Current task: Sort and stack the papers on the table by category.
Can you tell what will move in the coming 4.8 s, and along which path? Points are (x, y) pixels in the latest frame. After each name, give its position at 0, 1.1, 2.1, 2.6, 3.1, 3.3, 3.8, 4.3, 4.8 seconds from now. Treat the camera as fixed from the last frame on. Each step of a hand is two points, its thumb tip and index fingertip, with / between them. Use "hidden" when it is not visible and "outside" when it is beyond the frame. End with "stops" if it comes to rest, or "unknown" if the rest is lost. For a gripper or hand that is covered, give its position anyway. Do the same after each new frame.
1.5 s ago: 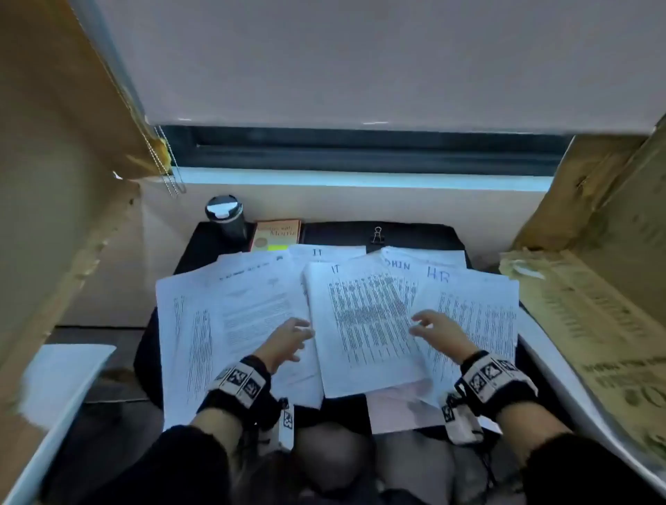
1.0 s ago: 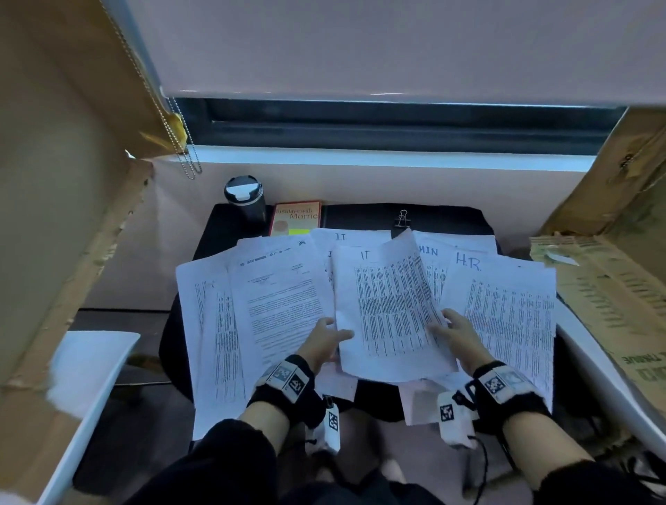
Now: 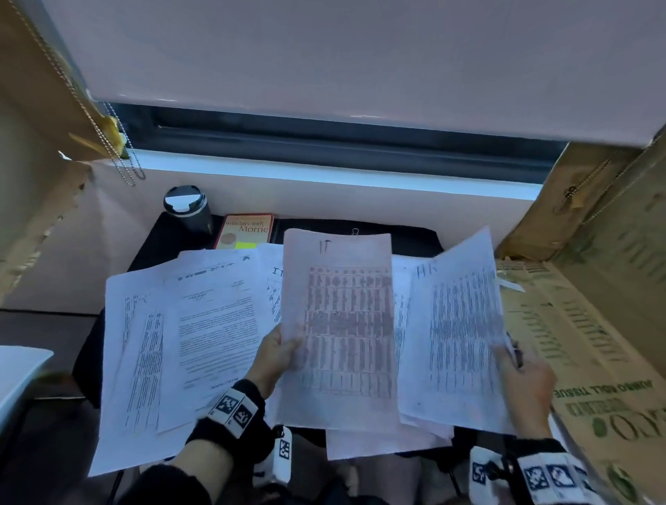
stack of printed papers: (339, 331) (258, 312) (160, 325) (165, 322) (223, 306) (235, 304) (244, 303) (219, 311) (252, 338)
sheet marked H.R.: (458, 333) (253, 309) (163, 325) (164, 322) (226, 306) (238, 304) (247, 303) (219, 290) hidden
sheets marked ADMIN: (337, 329) (337, 329) (220, 324) (221, 309) (300, 260) (341, 259) (340, 185) (215, 292) (139, 336)
left hand: (303, 333)/(308, 330) (233, 328)/(232, 317) (136, 333)/(147, 317) (135, 338)/(143, 322) (192, 308)/(196, 300) (204, 306)/(207, 297) (210, 300)/(218, 292) (223, 297)/(241, 297) (223, 331)/(222, 318)
right hand: (495, 341)/(495, 353) (382, 359)/(429, 358) (293, 347)/(301, 347) (309, 317)/(312, 325) (389, 265)/(397, 281) (427, 265)/(425, 264) (426, 216)/(448, 190) (337, 294)/(339, 278) (299, 320)/(296, 302)

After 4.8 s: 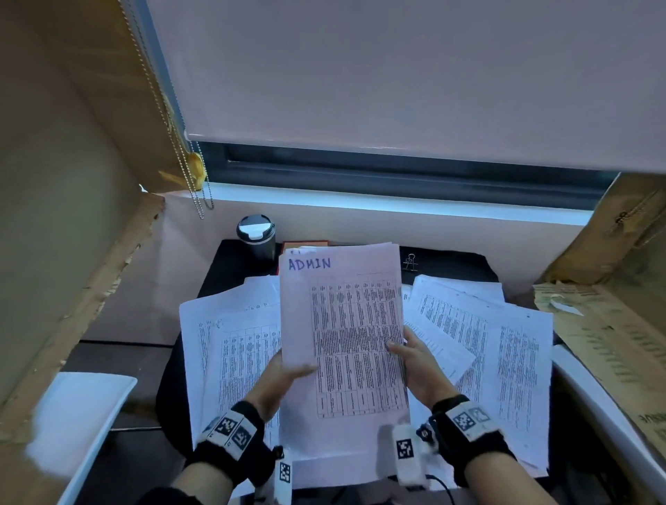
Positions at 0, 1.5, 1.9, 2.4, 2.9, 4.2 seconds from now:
stack of printed papers: (343, 362) (324, 335) (299, 333) (309, 342) (343, 350) (339, 346)
sheets marked ADMIN: (343, 354) (325, 330) (301, 329) (309, 337) hidden hidden
printed letter with reply slip: (439, 349) (445, 354) (479, 299) (519, 218) (349, 335) (344, 341)
left hand: (324, 354)/(312, 342) (297, 345)/(292, 332) (279, 346)/(270, 334) (281, 350)/(277, 338) (303, 320)/(325, 338) (305, 356)/(306, 343)
right hand: (387, 344)/(382, 326) (469, 392)/(483, 390) (522, 317)/(522, 315) (563, 271)/(561, 251) (386, 358)/(382, 335) (527, 410)/(540, 411)

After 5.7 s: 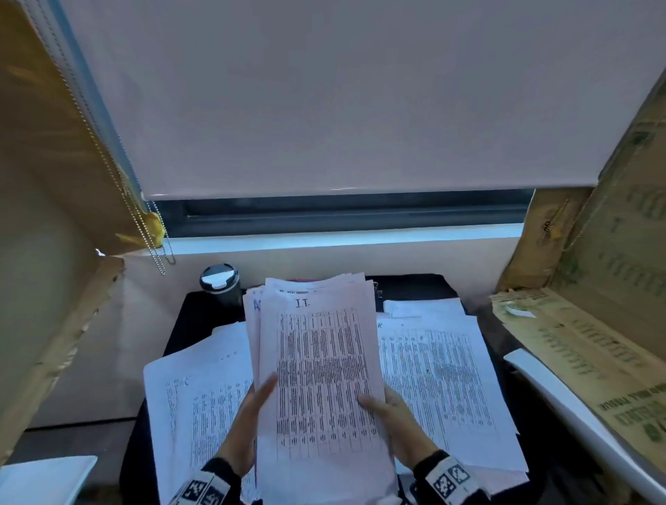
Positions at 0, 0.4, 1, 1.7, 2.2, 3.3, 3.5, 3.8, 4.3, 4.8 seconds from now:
stack of printed papers: (321, 390) (278, 383) (218, 384) (265, 384) (280, 393) (152, 336) (146, 344) (167, 350) (196, 345) (188, 342)
table sheet marked I.T.: (323, 390) (278, 384) (210, 384) (259, 385) (267, 377) hidden hidden hidden hidden hidden
table sheets marked I-T: hidden hidden (342, 374) (411, 362) (360, 330) (149, 331) (143, 338) (164, 344) (193, 340) (186, 338)
unlabelled table sheets: hidden hidden hidden hidden hidden (241, 487) (248, 473) (309, 423) (359, 400) (306, 362)
left hand: (281, 375)/(284, 370) (245, 404)/(235, 381) (192, 420)/(187, 398) (234, 402)/(222, 381) (281, 384)/(276, 365) (135, 382)/(111, 354) (128, 389)/(100, 362) (150, 388)/(126, 362) (177, 382)/(162, 359) (168, 389)/(156, 363)
right hand: (354, 398)/(353, 391) (369, 402)/(385, 399) (389, 386)/(389, 386) (445, 357)/(447, 362) (413, 348)/(403, 344) (274, 439)/(296, 428) (295, 418)/(303, 423) (348, 396)/(357, 405) (398, 374)/(394, 389) (330, 357)/(336, 356)

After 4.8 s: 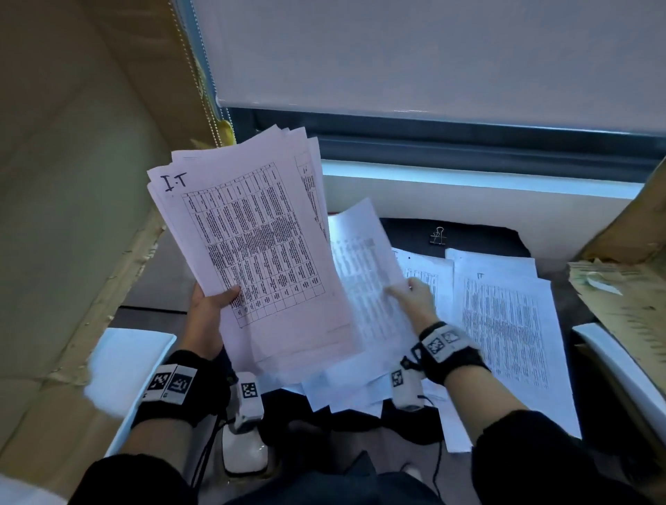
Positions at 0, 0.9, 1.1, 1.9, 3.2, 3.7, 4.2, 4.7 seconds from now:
stack of printed papers: (258, 252) (262, 296) (266, 300) (327, 286) (324, 318) (319, 312) (292, 302) (273, 310)
table sheets marked I-T: (256, 248) (258, 281) (263, 288) (317, 269) hidden hidden hidden hidden
unlabelled table sheets: (364, 292) (350, 327) (347, 319) (395, 271) (329, 325) (322, 317) (296, 309) (279, 318)
table sheet marked IT: (510, 338) (510, 338) (510, 338) (510, 338) (510, 338) (531, 327) (430, 285) (371, 305)
left hand: (240, 290)/(229, 266) (231, 313)/(221, 298) (233, 315)/(227, 299) (322, 288)/(315, 271) (299, 316)/(296, 305) (294, 309)/(292, 300) (271, 305)/(277, 298) (250, 314)/(253, 302)
right hand: (388, 291)/(394, 292) (347, 328)/(374, 312) (359, 321)/(367, 320) (444, 270)/(437, 260) (535, 371)/(570, 375) (585, 371)/(582, 366) (459, 321)/(457, 315) (398, 343)/(414, 334)

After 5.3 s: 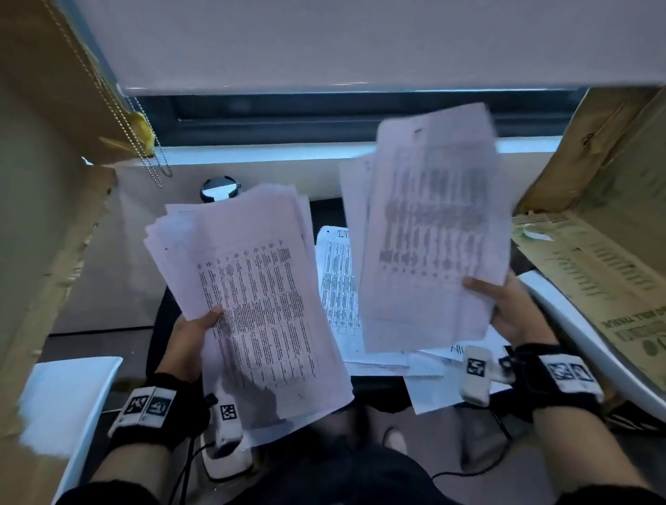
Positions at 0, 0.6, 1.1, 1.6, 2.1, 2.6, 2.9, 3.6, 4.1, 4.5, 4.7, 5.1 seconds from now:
stack of printed papers: (255, 310) (333, 307) (299, 307) (206, 310) (198, 320) (184, 335) (192, 330) (307, 304) (308, 308) (313, 303) (329, 309) (319, 315)
table sheet marked IT: (432, 229) (345, 286) (300, 280) (200, 289) (189, 297) (171, 310) (181, 309) (299, 280) (301, 283) (313, 270) hidden hidden
hole-punched sheet marked I.T.: (338, 281) (338, 281) (338, 281) (338, 281) (307, 245) (278, 279) (279, 273) (441, 306) (455, 282) (440, 203) (374, 261) (321, 300)
table sheet marked ADMIN: (452, 294) (452, 294) (452, 294) (452, 294) (452, 294) (452, 294) (452, 294) (451, 322) (451, 345) (431, 348) (374, 387) hidden
left hand: (221, 307)/(220, 298) (290, 309)/(305, 309) (278, 300)/(265, 298) (188, 322)/(191, 323) (178, 338)/(187, 338) (161, 355)/(169, 343) (171, 348)/(174, 342) (284, 305)/(286, 310) (290, 307)/(285, 308) (308, 291)/(295, 287) (306, 303)/(314, 297) (254, 270)/(293, 281)
right hand: (461, 282)/(461, 255) (373, 326)/(385, 292) (332, 300)/(331, 288) (381, 315)/(398, 310) (349, 260)/(343, 254) (301, 319)/(314, 300) (308, 280)/(307, 276) (473, 334)/(490, 327) (498, 290)/(494, 283) (495, 234)/(504, 204) (425, 287)/(426, 264) (357, 317)/(355, 291)

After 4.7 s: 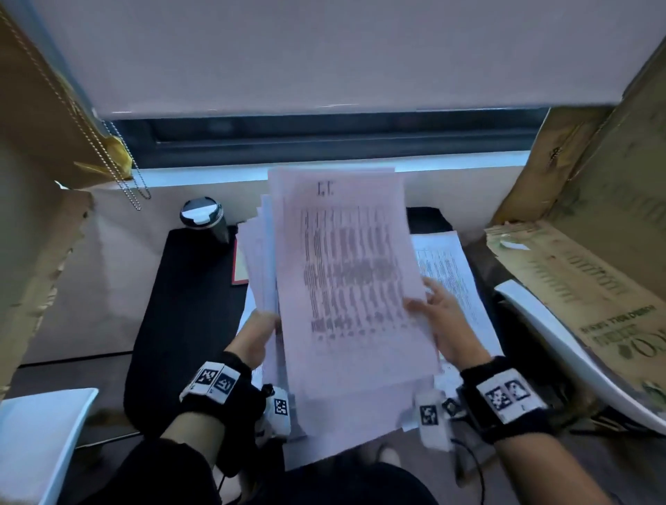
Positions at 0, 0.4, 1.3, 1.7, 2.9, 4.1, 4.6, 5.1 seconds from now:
stack of printed papers: (312, 328) (302, 335) (223, 331) (165, 340) (267, 329) (320, 323) (312, 338) (302, 335)
hole-punched sheet marked I.T.: (352, 281) (305, 321) (223, 326) (131, 325) (261, 324) hidden hidden hidden
printed form with letterhead: (359, 295) (359, 295) (360, 314) (303, 321) (437, 308) (326, 318) (315, 337) (304, 334)
sheet with small Admin label: (450, 286) (450, 286) (450, 286) (450, 286) (425, 244) hidden hidden hidden
left hand: (289, 323)/(297, 316) (234, 293)/(275, 301) (199, 342)/(190, 323) (175, 358)/(188, 342) (251, 340)/(251, 334) (290, 311)/(292, 314) (282, 337)/(284, 323) (270, 335)/(270, 323)
right hand: (405, 302)/(406, 280) (341, 335)/(338, 309) (385, 328)/(392, 329) (330, 343)/(328, 340) (474, 318)/(483, 319) (370, 327)/(367, 316) (349, 337)/(346, 320) (432, 345)/(474, 332)

